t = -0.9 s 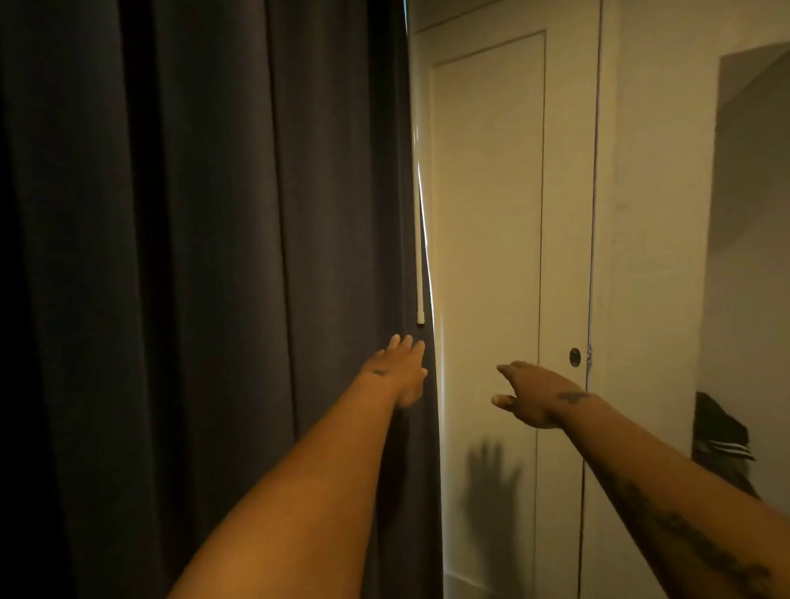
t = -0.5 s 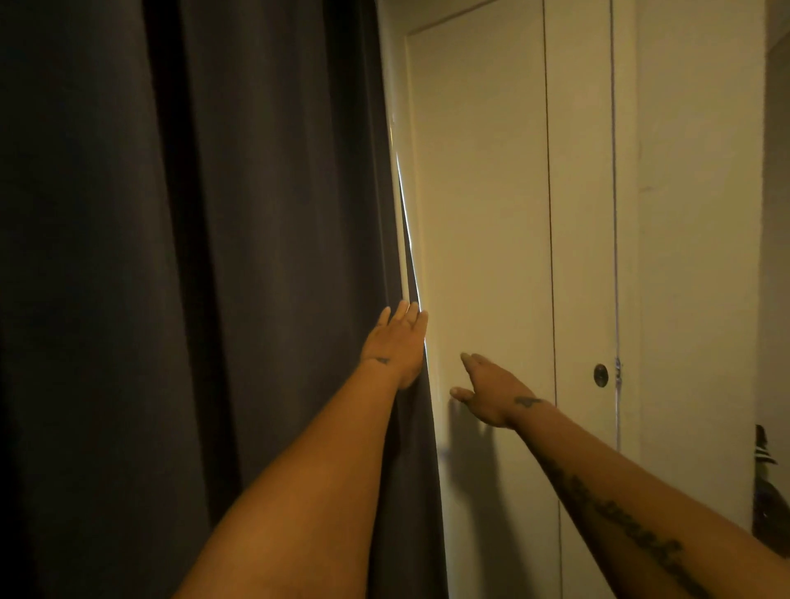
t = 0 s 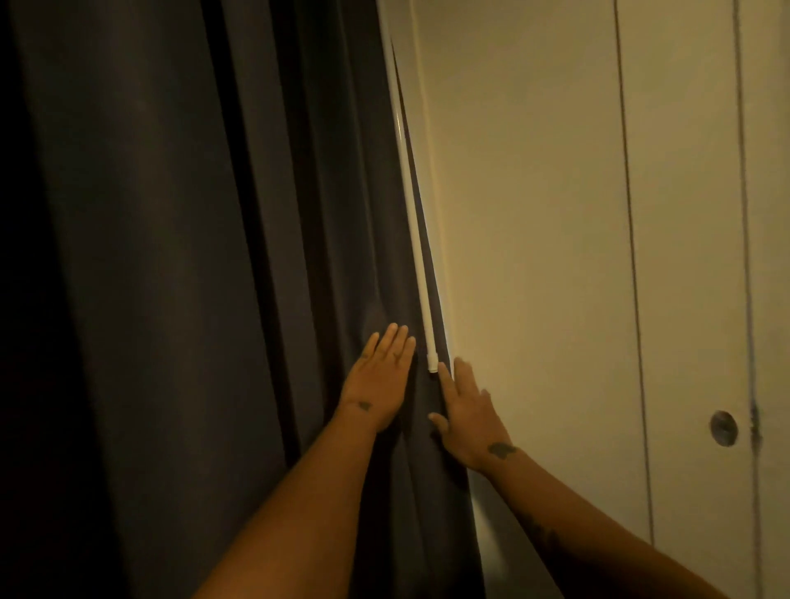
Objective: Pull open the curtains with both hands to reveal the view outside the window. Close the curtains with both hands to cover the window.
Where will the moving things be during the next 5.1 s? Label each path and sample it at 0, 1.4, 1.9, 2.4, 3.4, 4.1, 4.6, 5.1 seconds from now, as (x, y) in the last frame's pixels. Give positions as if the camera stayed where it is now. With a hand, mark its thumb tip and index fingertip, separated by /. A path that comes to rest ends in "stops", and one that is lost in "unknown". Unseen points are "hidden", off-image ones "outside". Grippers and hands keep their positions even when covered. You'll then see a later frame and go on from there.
dark gray curtain: (222, 296) (109, 376) outside outside hidden hidden hidden hidden
left hand: (395, 364)/(411, 323) (362, 337)/(343, 329) unknown
right hand: (426, 408)/(443, 358) (358, 393)/(371, 352) (277, 441)/(292, 374) outside/(194, 493) unknown

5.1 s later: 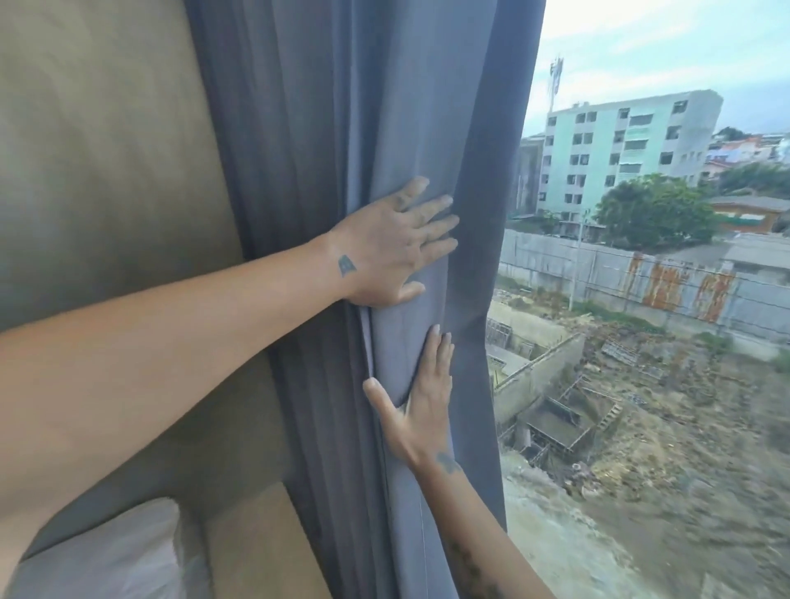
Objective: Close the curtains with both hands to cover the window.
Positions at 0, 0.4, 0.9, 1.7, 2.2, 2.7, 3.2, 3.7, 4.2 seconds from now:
dark gray curtain: (377, 309) (341, 292) (311, 276) (266, 241) (258, 239) (249, 225) (234, 220) (231, 215) (243, 221)
left hand: (429, 282)/(459, 228) (357, 269)/(378, 223) (318, 249)/(340, 209) (269, 227)/(286, 197) (262, 218)/(276, 192) (257, 211)/(269, 190) (247, 202)/(257, 183) (243, 197)/(252, 179) (249, 217)/(257, 196)
right hand: (366, 374)/(440, 325) (324, 362)/(366, 301) (289, 337)/(320, 283) (250, 289)/(276, 255) (251, 279)/(275, 252) (249, 266)/(269, 242) (240, 255)/(256, 232) (237, 250)/(252, 227) (256, 291)/(266, 260)

